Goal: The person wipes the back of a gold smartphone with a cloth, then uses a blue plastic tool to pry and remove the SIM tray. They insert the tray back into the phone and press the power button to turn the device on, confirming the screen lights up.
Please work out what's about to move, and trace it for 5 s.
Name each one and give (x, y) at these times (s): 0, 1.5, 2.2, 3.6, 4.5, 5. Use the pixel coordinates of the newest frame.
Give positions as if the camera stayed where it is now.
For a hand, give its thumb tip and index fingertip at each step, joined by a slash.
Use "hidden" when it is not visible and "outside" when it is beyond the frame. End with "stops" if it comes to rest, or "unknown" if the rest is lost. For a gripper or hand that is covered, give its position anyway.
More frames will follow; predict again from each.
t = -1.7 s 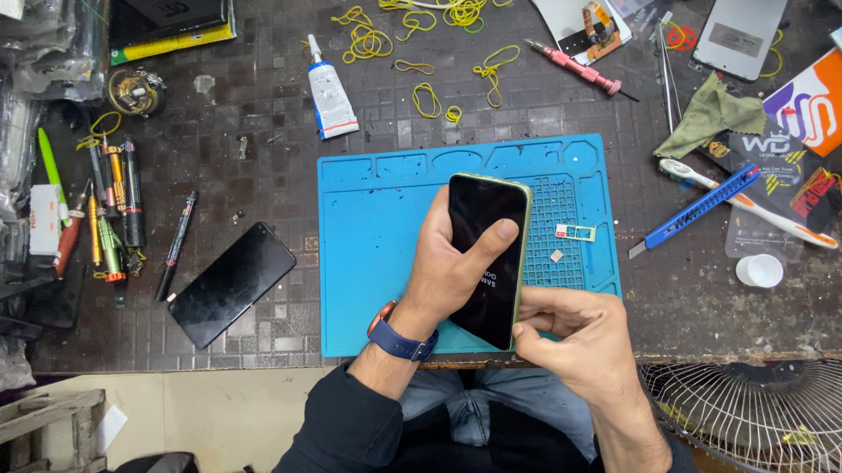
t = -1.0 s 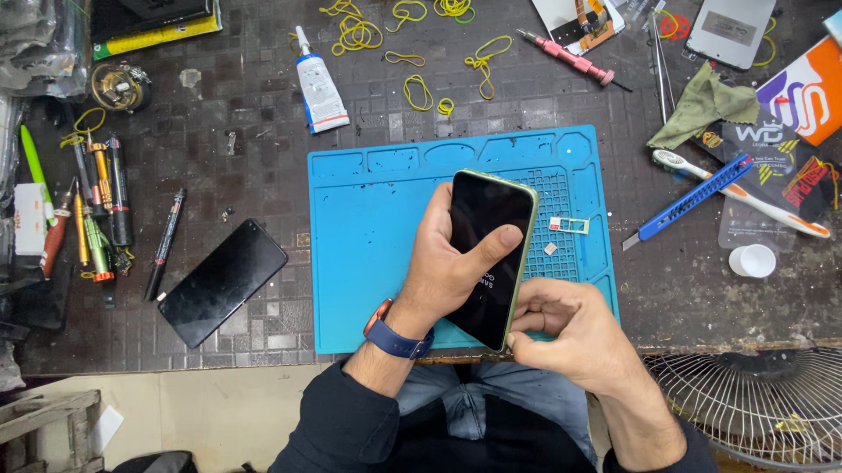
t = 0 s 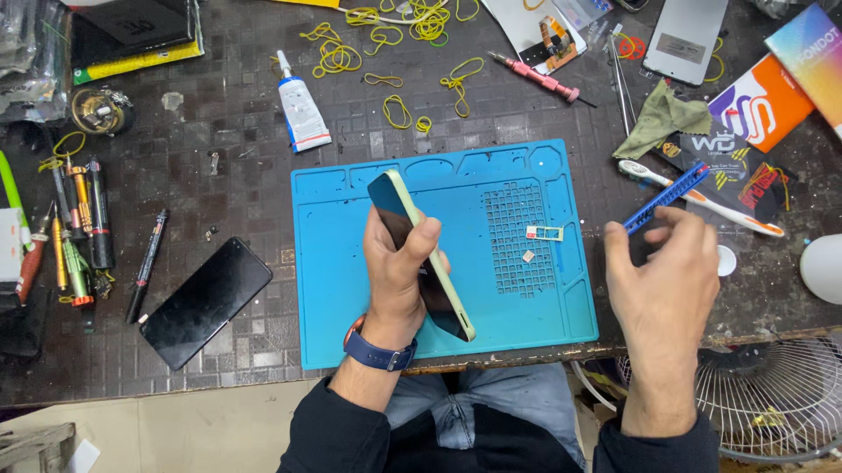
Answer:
smartphone with pale green-gold frame: (422, 256) (417, 260) (413, 258) (425, 250) (441, 247) (440, 253)
blue utility knife: (662, 202) (583, 358) (559, 354) (679, 203) (664, 188) (664, 188)
left hand: (437, 218)/(420, 210) (419, 231)/(391, 212) (416, 231)/(386, 223) (414, 215)/(407, 191) (471, 208)/(440, 176) (471, 216)/(444, 181)
right hand: (609, 230)/(662, 212) (493, 312)/(522, 306) (493, 312)/(523, 309) (622, 260)/(636, 239) (497, 314)/(490, 291) (495, 315)/(488, 298)

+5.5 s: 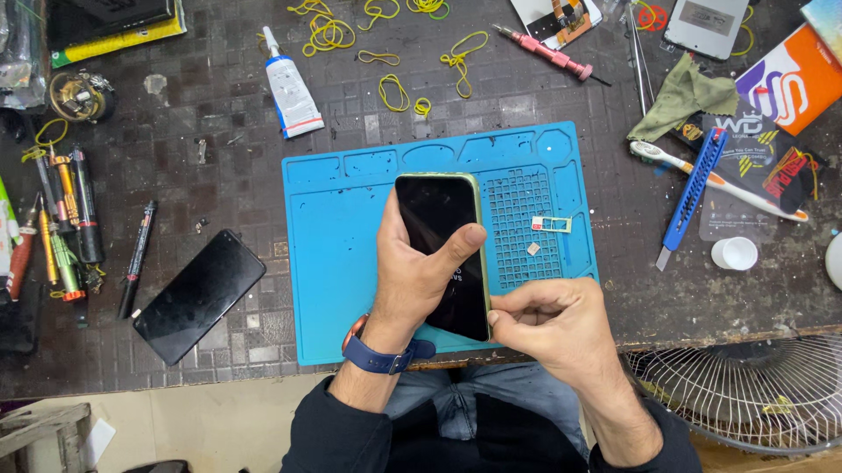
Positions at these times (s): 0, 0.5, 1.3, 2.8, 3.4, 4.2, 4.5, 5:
smartphone with pale green-gold frame: (445, 256) (445, 257) (440, 262) (452, 275) (463, 284) (479, 288) (480, 310) (481, 206)
left hand: (481, 232)/(445, 175) (482, 235)/(445, 175) (474, 241)/(443, 194) (480, 261)/(459, 215) (501, 303)/(479, 233) (515, 322)/(483, 250) (527, 332)/(496, 249) (333, 204)/(424, 142)
right hand: (494, 316)/(492, 310) (495, 311)/(494, 307) (489, 288)/(489, 286) (490, 261)/(489, 251) (511, 243)/(503, 222) (537, 266)/(538, 260) (529, 249)/(509, 231) (560, 237)/(551, 209)

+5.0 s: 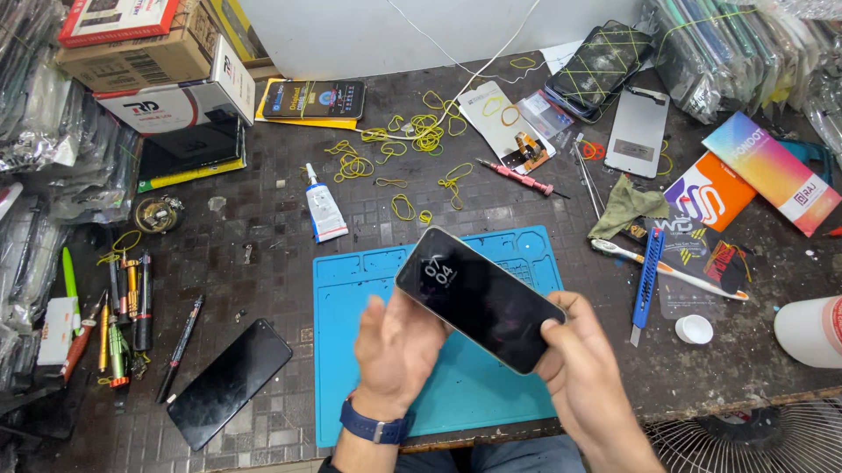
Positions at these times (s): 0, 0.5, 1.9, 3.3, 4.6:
smartphone with pale green-gold frame: (479, 300) (440, 325) (448, 332) (453, 333) (453, 338)
left hand: (369, 297)/(433, 251) (384, 293)/(460, 269) (398, 308)/(470, 274) (414, 313)/(479, 288) (422, 322)/(479, 288)
right hand: (545, 323)/(536, 301) (454, 441)/(445, 392) (500, 387)/(498, 325) (513, 397)/(484, 331) (609, 327)/(639, 310)

